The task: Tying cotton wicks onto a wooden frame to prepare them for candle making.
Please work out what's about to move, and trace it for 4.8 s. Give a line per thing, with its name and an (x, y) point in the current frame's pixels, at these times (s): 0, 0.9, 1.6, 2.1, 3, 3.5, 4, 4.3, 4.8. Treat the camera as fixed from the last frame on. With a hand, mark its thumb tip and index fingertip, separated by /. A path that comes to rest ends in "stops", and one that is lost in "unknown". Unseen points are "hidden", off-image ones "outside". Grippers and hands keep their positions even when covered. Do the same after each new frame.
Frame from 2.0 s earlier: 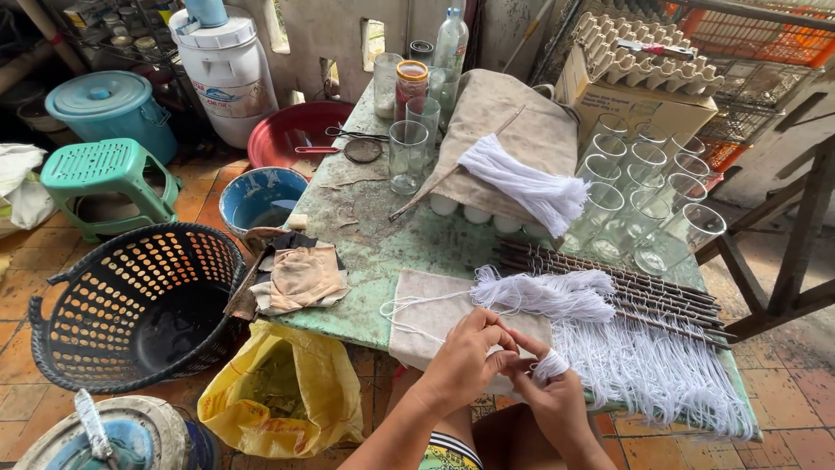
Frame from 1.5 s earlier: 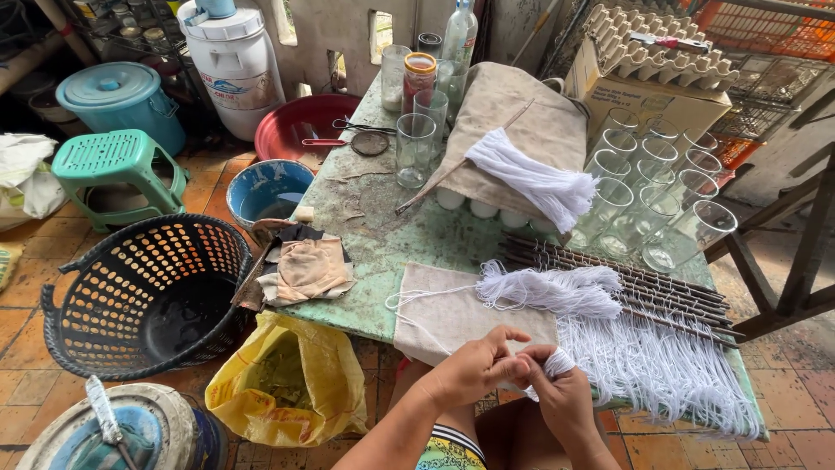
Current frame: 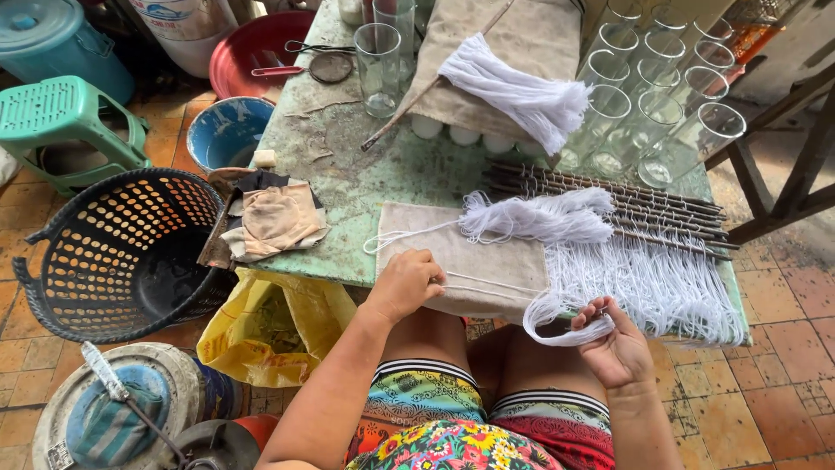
looped bundle of white wicks: (564, 337) (612, 324) (544, 304) (496, 335) (550, 311) (535, 313) (517, 330) (557, 325) (575, 296)
single white wick strand: (485, 286) (495, 261) (509, 283) (490, 297) (518, 287) (524, 294) (496, 299) (544, 320) hidden
left hand: (442, 289)/(440, 284) (445, 259)/(441, 258) (516, 289)/(511, 289) (523, 314)/(521, 311) (518, 294)/(512, 295) (519, 297)/(515, 296) (527, 300)/(529, 293) (506, 327)/(512, 318) (394, 229)/(392, 228)
right hand: (610, 302)/(607, 300) (660, 283)/(665, 286) (519, 290)/(520, 292) (517, 296)/(503, 289) (528, 296)/(528, 296) (561, 290)/(548, 299) (497, 355)/(501, 351) (644, 287)/(643, 262) (506, 256)/(516, 226)

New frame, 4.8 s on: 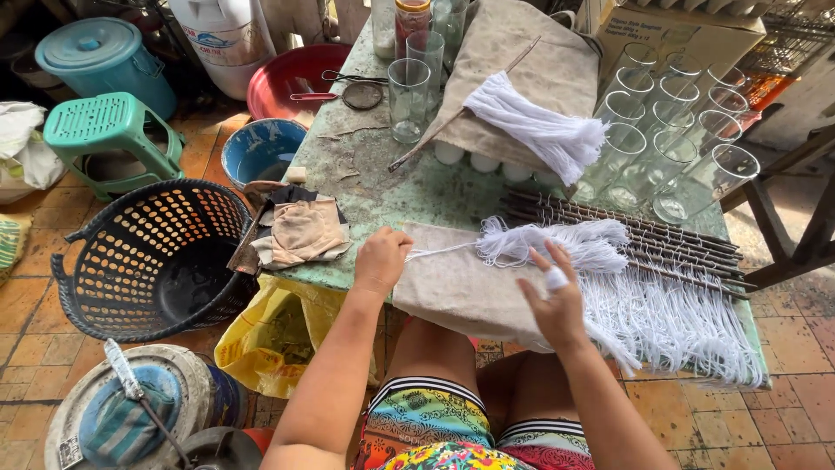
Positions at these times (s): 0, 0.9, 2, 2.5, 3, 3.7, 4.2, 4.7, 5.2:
looped bundle of white wicks: (587, 324) (568, 319) (542, 343) (545, 360) (552, 374) (566, 390) (589, 365) (571, 369) (592, 357)
single white wick strand: (437, 251) (264, 223) (429, 324) (488, 346) (486, 309) (498, 330) (501, 294) (489, 312) (488, 309)
left hand: (411, 249)/(410, 248) (227, 174)/(233, 180) (517, 304)/(521, 314) (511, 333)/(506, 337) (446, 287)/(456, 289) (524, 310)/(523, 305) (467, 271)/(460, 268) (437, 300)/(430, 296) (428, 299)/(429, 297)
right hand: (520, 280)/(530, 252) (491, 281)/(510, 245) (554, 315)/(549, 322) (538, 332)/(526, 339) (591, 324)/(587, 322) (581, 339)/(572, 336) (626, 320)/(622, 321) (601, 318)/(594, 319) (627, 306)/(622, 305)

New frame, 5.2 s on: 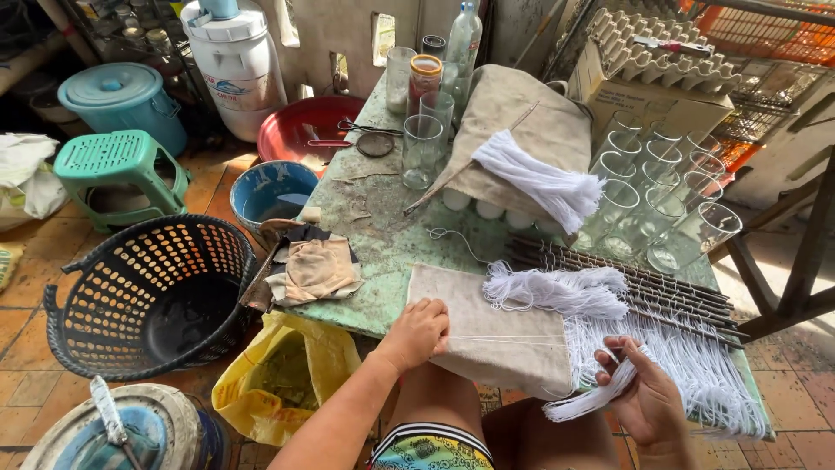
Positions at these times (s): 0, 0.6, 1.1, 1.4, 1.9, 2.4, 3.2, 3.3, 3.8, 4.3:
looped bundle of white wicks: (600, 394) (541, 355) (554, 361) (498, 414) (557, 362) (546, 366) (544, 366) (543, 367) (537, 380) (577, 377)
single white wick strand: (509, 339) (452, 328) (514, 343) (504, 362) (531, 345) (528, 347) (537, 352) (541, 352) (531, 358) (561, 373)
left hand: (438, 335)/(439, 333) (520, 336)/(529, 323) (520, 344)/(515, 345) (535, 373)/(533, 374) (527, 346)/(528, 340) (533, 353)/(529, 350) (530, 350)/(527, 351) (532, 351)/(531, 350) (536, 350)/(534, 347) (530, 376)/(521, 384)
right hand: (631, 344)/(626, 343) (511, 343)/(510, 348) (531, 344)/(525, 342) (514, 357)/(499, 352) (536, 350)/(534, 356) (534, 350)/(534, 347) (566, 345)/(553, 354) (572, 346)/(561, 355) (516, 398)/(518, 394) (640, 327)/(635, 303)

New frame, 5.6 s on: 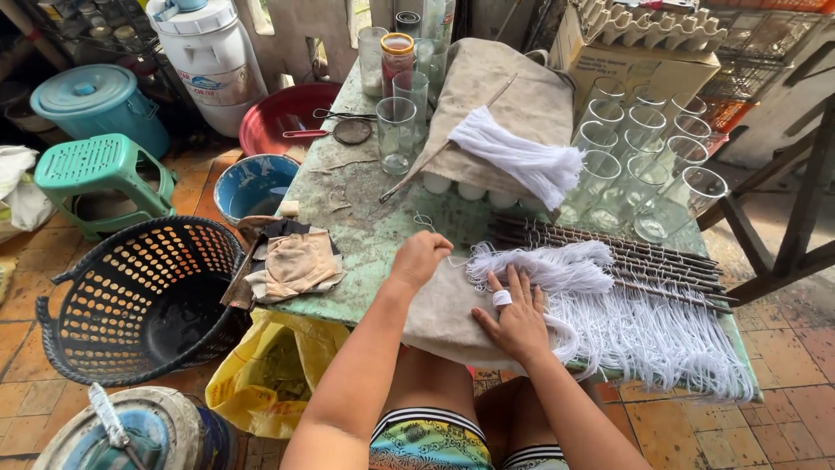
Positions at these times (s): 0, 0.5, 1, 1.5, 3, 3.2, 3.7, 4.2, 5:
looped bundle of white wicks: (558, 329) (557, 328) (592, 356) (518, 359) (584, 370) (584, 372) (590, 363) (638, 331) (563, 343)
single white wick strand: (432, 228) (416, 226) (504, 355) (466, 364) (493, 319) (495, 319) (504, 314) (530, 301) (521, 318)
left hand: (450, 254)/(450, 251) (368, 214)/(368, 214) (497, 322)/(494, 318) (489, 327)/(485, 323) (435, 299)/(433, 295) (439, 302)/(432, 300) (436, 303)/(433, 303) (428, 305)/(426, 306) (516, 322)/(511, 323)
right hand: (471, 310)/(490, 272) (478, 307)/(494, 271) (575, 349)/(614, 297) (491, 361)/(487, 348) (595, 330)/(593, 332) (595, 331)/(592, 333) (603, 321)/(603, 322) (644, 302)/(660, 292) (525, 328)/(542, 301)

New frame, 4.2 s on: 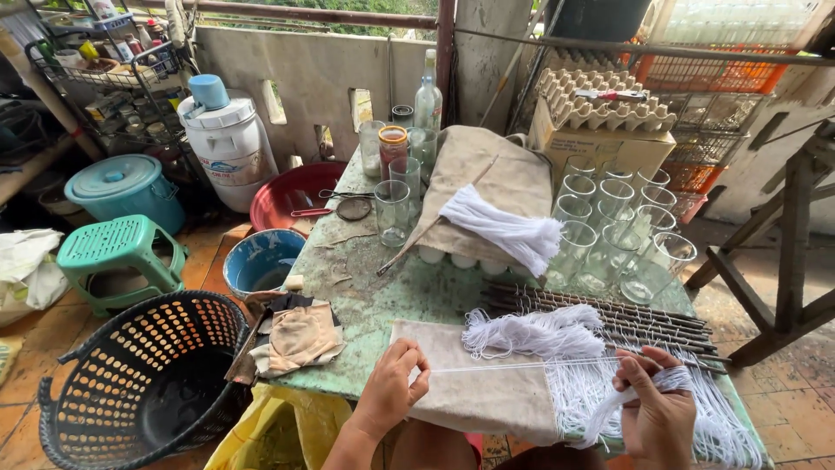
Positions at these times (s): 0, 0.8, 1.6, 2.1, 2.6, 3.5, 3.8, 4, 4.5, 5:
looped bundle of white wicks: (626, 394) (553, 408) (526, 395) (517, 397) (523, 404) (493, 426) (535, 407) (557, 416) (572, 385) (570, 386)
single white wick strand: (515, 367) (508, 387) (495, 377) (492, 385) (489, 385) (487, 407) (523, 406) (538, 416) hidden hidden
left hand: (425, 372)/(423, 374) (506, 388)/(502, 389) (488, 381)/(486, 376) (489, 392)/(484, 392) (487, 391)/(482, 395) (497, 400)/(493, 396) (514, 416)/(509, 420) (519, 436)/(513, 435) (467, 343)/(467, 341) (482, 359)/(475, 356)
right hand: (628, 365)/(642, 354) (516, 393)/(530, 366) (502, 388)/(502, 390) (495, 389)/(500, 381) (496, 388)/(496, 393) (474, 460)/(473, 436) (531, 385)/(532, 339) (614, 354)/(606, 329) (512, 357)/(509, 336) (492, 369)/(495, 340)

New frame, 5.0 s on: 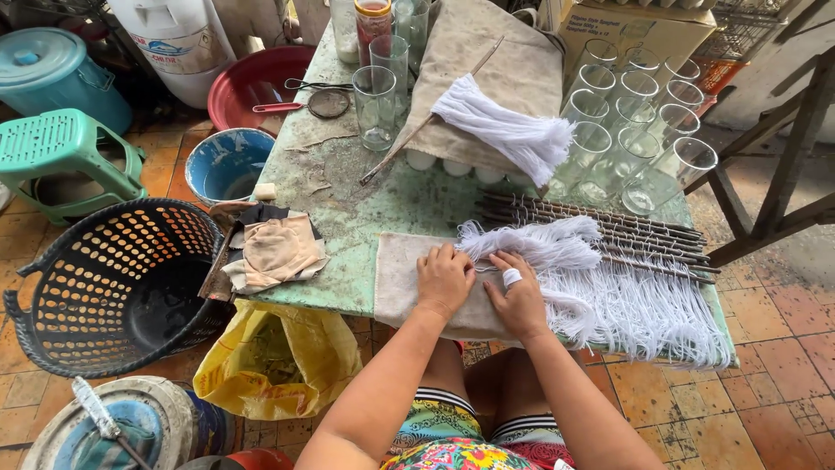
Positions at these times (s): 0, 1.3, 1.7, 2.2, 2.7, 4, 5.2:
looped bundle of white wicks: (564, 300) (518, 330) (528, 345) (531, 351) (530, 352) (533, 329) (487, 363)
single white wick strand: (483, 268) (445, 364) (496, 293) (466, 296) (475, 298) (478, 343) (484, 316)
left hand: (474, 273)/(467, 271) (486, 313)/(495, 303) (456, 289)/(458, 296) (398, 263)/(401, 265) (420, 286)/(414, 286) (505, 318)/(508, 306) (503, 315)/(499, 317)
right hand: (484, 283)/(490, 254) (488, 329)/(484, 325) (550, 300)/(549, 303) (567, 310)/(565, 310) (566, 309)/(566, 311) (501, 315)/(500, 312) (500, 316)/(491, 307)

